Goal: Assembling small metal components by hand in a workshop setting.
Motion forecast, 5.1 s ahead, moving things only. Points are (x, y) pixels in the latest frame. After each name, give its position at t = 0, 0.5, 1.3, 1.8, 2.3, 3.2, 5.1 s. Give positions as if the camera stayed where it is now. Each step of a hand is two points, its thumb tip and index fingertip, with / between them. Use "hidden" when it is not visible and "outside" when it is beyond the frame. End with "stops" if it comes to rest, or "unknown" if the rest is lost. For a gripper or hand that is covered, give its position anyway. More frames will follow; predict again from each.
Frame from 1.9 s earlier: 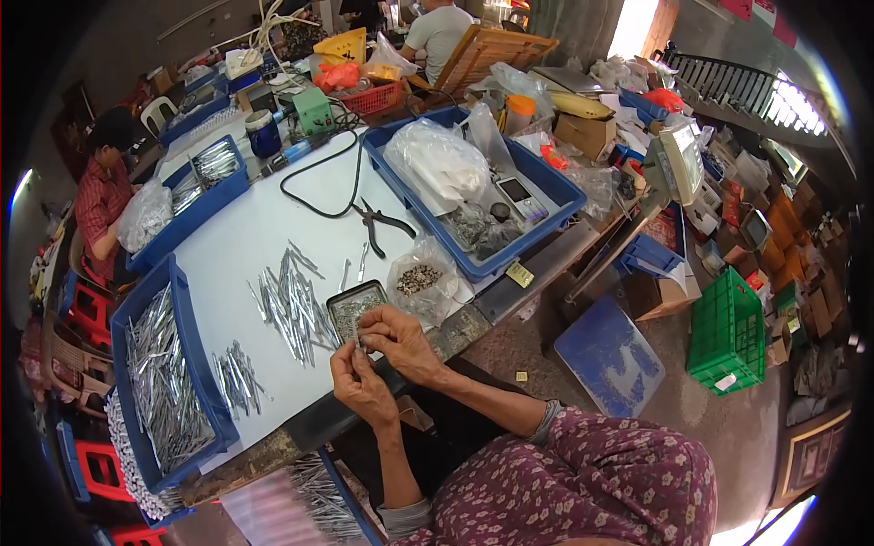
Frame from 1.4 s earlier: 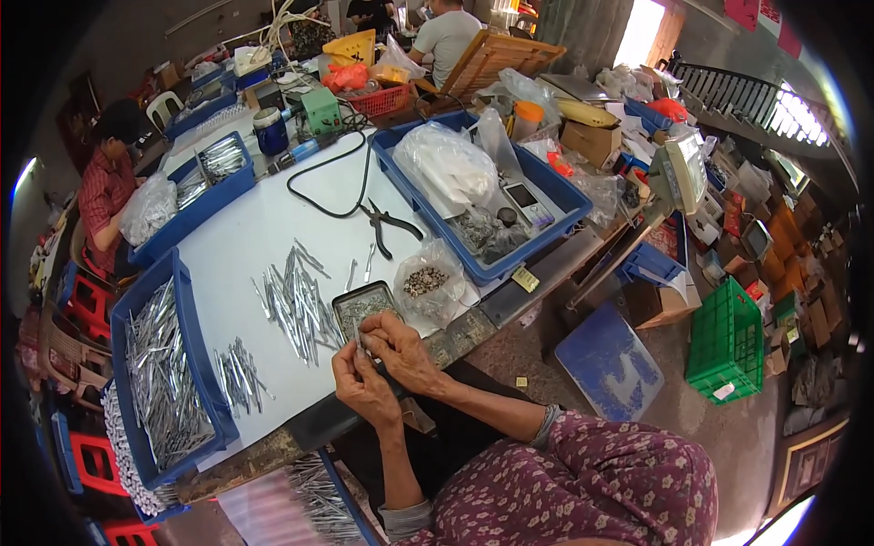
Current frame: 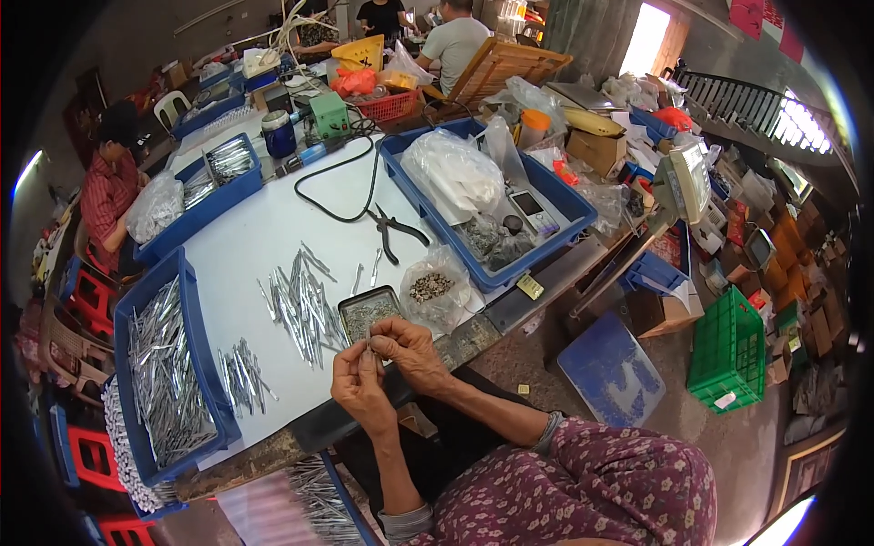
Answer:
right hand: (374, 339)/(371, 337) (371, 340)/(371, 345) (378, 322)/(386, 335) (375, 328)/(378, 345) (373, 335)/(372, 341) (378, 338)/(391, 342) (380, 351)/(386, 352)

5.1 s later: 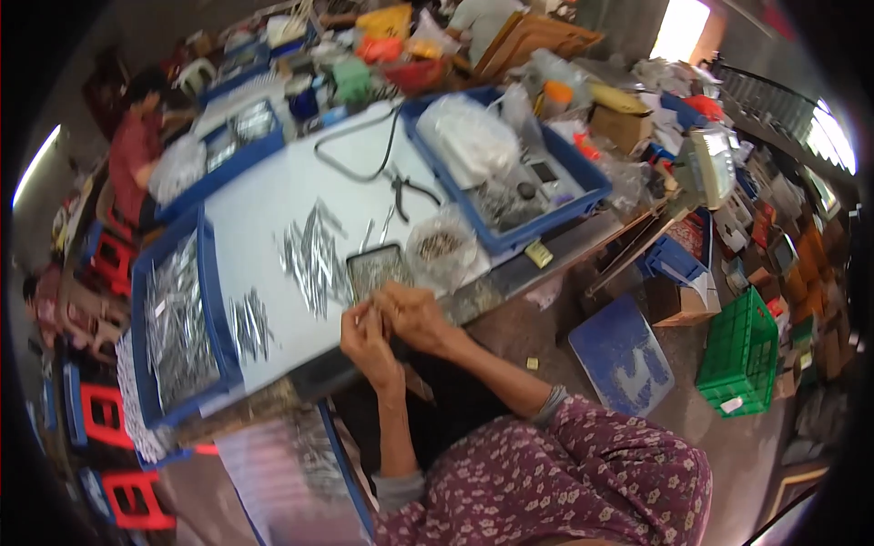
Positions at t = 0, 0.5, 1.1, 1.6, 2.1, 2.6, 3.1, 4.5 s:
slim silver metal rod: hidden hidden (335, 313) (338, 324) (336, 326) (286, 301) (271, 306) (272, 323)
left hand: (369, 306)/(371, 303) (343, 306)/(339, 300) (336, 311)/(330, 304) (326, 313)/(329, 304) (324, 312)/(327, 303) (287, 314)/(282, 306) (266, 318)/(266, 310) (295, 226)/(288, 217)
right hand: (382, 301)/(388, 302) (397, 295)/(404, 298) (448, 338)/(441, 342) (489, 448)/(487, 430) (405, 423)/(396, 406) (389, 350)/(396, 346) (382, 338)/(389, 335) (386, 343)/(393, 342)

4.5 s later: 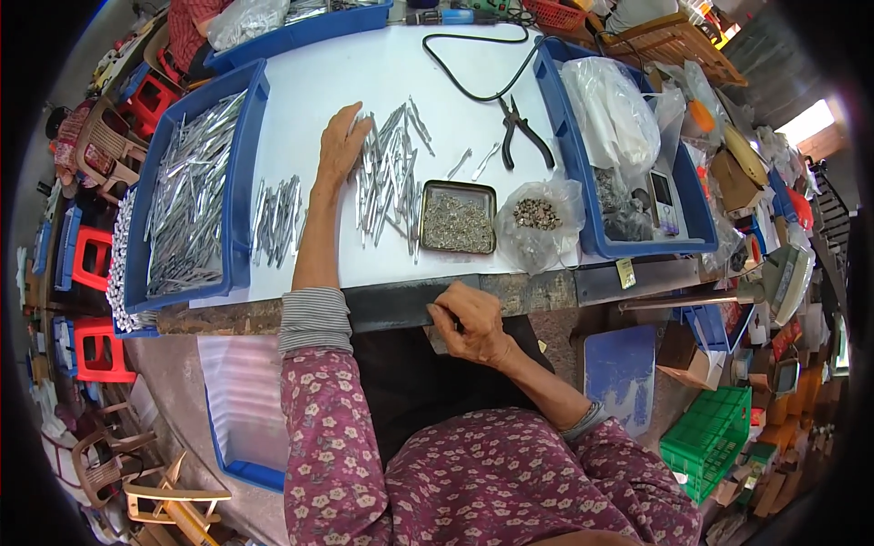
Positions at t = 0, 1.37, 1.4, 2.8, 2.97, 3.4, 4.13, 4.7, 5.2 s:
left hand: (368, 123)/(361, 108) (376, 172)/(374, 155) (376, 172)/(374, 155) (357, 179)/(358, 155) (354, 180)/(354, 155) (353, 182)/(354, 158) (353, 173)/(354, 154) (345, 176)/(349, 162) (345, 180)/(348, 164)
right hand: (434, 308)/(445, 312) (427, 314)/(438, 313) (426, 313)/(438, 313) (496, 362)/(511, 343) (495, 358)/(521, 329) (494, 353)/(514, 331) (535, 261)/(537, 247) (513, 217)/(514, 209) (502, 230)/(502, 225)

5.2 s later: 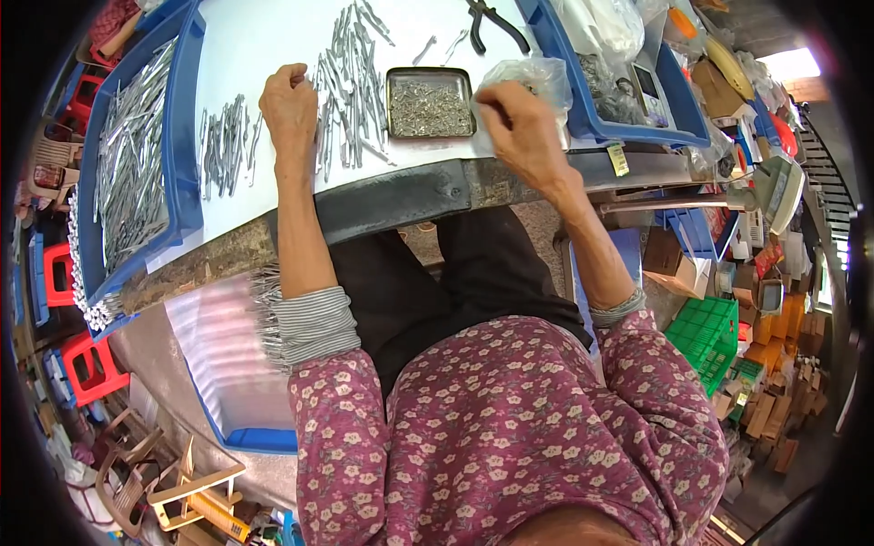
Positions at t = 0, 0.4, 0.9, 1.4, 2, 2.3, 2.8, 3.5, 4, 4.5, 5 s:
slim silver metal rod: hidden hidden hidden hidden (300, 78) (298, 81) (286, 66) (408, 92) (422, 100) (439, 101) (435, 96)
left hand: (300, 83)/(302, 68) (302, 84)/(306, 70) (293, 88)/(298, 73) (298, 102)/(300, 90) (295, 97)/(292, 93) (299, 100)/(290, 101) (291, 87)/(289, 89) (414, 117)/(411, 94) (425, 123)/(419, 101) (445, 116)/(440, 96) (433, 113)/(435, 95)
right hand: (485, 108)/(484, 103) (431, 119)/(437, 106) (428, 105)/(429, 100) (432, 99)/(434, 100) (432, 99)/(432, 104) (430, 102)/(431, 107) (430, 94)/(424, 99) (447, 77)/(439, 83) (431, 70)/(428, 67) (447, 72)/(444, 68) (447, 67)/(443, 67)

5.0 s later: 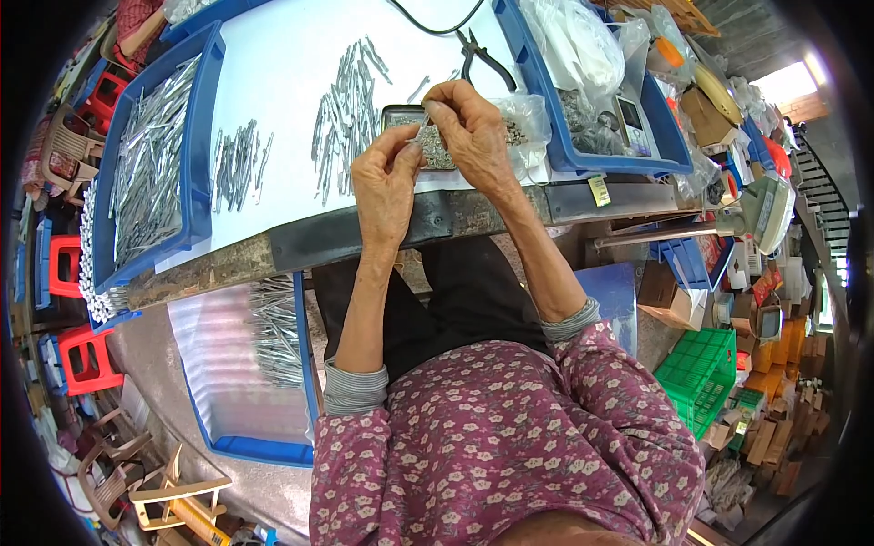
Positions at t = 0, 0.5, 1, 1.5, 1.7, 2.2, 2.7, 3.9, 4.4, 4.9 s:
slim silver metal rod: (421, 131) (424, 135) (418, 127) (411, 128) (413, 127) (413, 129) (411, 127) (396, 129) (408, 133) (414, 131)
left hand: (418, 146)/(421, 130) (420, 147)/(426, 131) (416, 142)/(418, 135) (409, 140)/(410, 136) (409, 141)/(410, 135) (411, 143)/(410, 141) (410, 141)/(408, 143) (397, 142)/(398, 143) (404, 143)/(409, 144) (409, 141)/(412, 137)
right hand: (431, 105)/(429, 104) (431, 107)/(429, 107) (439, 108)/(434, 110) (422, 134)/(422, 134) (425, 138)/(423, 135) (425, 135)/(423, 136) (418, 134)/(415, 138) (471, 128)/(461, 124) (498, 134)/(501, 126) (500, 132)/(503, 130)

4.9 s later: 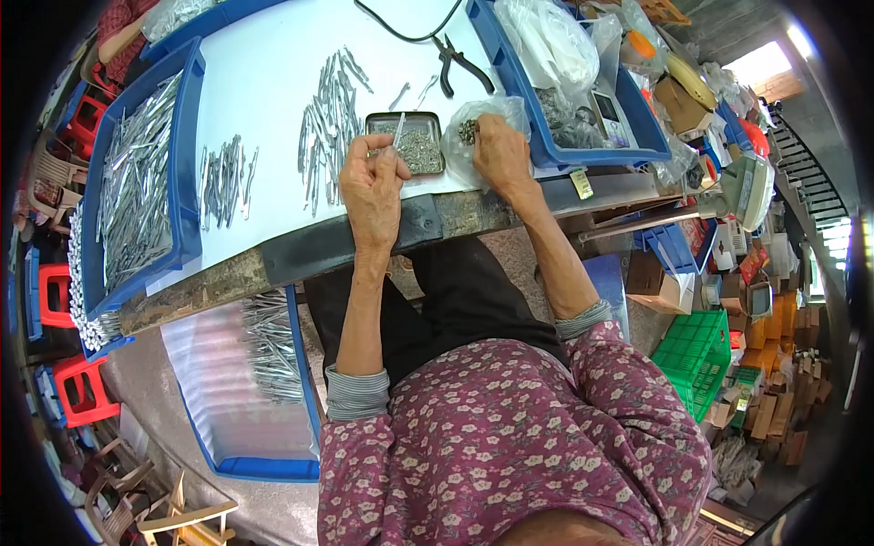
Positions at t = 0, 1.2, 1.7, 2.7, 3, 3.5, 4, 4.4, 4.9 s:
slim silver metal rod: (397, 138) (405, 143) (411, 149) (405, 152) (406, 154) (407, 156) (401, 154) (392, 158) (381, 162)
left hand: (393, 148)/(395, 144) (400, 159)/(398, 149) (406, 163)/(405, 155) (398, 164)/(397, 154) (398, 167)/(396, 156) (399, 169)/(398, 159) (396, 168)/(397, 163) (384, 168)/(390, 163) (375, 164)/(378, 160)
right hand: (479, 134)/(482, 132) (479, 140)/(480, 130) (481, 134)/(488, 130) (415, 158)/(416, 152) (413, 161)/(413, 154) (415, 164)/(415, 158) (411, 163)/(415, 152) (404, 158)/(405, 147) (390, 159)/(387, 153)

